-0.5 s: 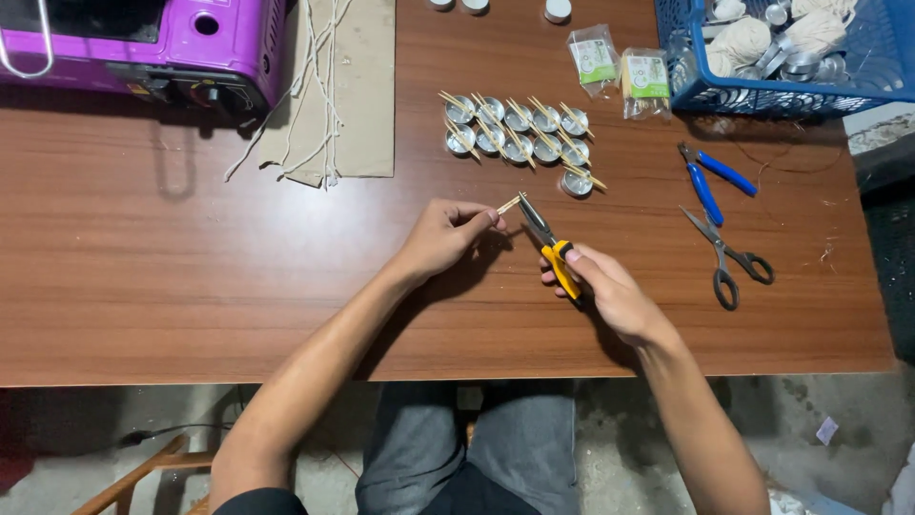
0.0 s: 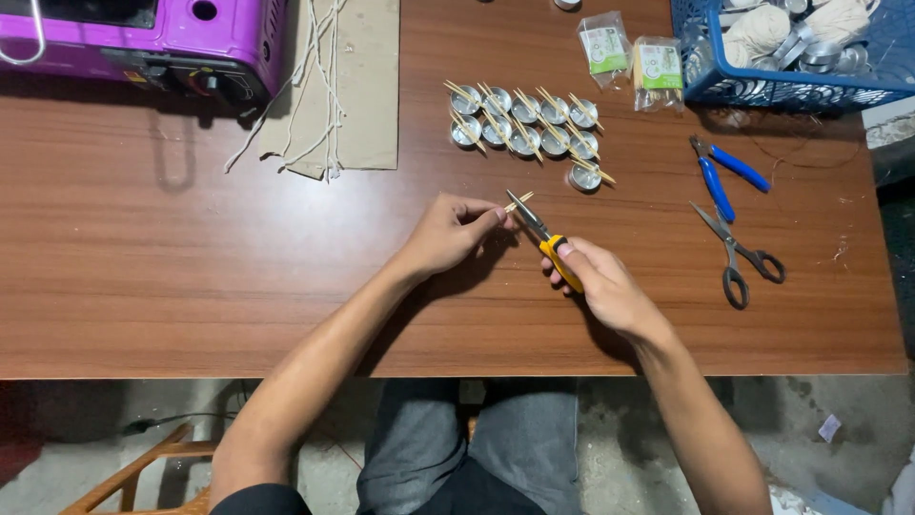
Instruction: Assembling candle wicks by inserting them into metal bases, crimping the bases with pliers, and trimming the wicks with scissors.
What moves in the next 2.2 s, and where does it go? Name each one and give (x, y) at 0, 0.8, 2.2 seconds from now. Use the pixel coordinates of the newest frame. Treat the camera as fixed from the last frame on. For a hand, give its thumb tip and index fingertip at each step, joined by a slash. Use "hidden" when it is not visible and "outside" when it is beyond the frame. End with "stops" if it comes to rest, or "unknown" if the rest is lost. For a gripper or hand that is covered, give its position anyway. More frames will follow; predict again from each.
yellow-handled needle-nose pliers: (549, 242) (542, 244) (591, 195)
pair of wooden sticks: (515, 205) (515, 203) (515, 228)
left hand: (502, 215)/(518, 218) (503, 215)/(519, 218) (500, 226)/(488, 245)
right hand: (560, 245)/(543, 265) (554, 249)/(538, 270) (554, 231)/(586, 253)

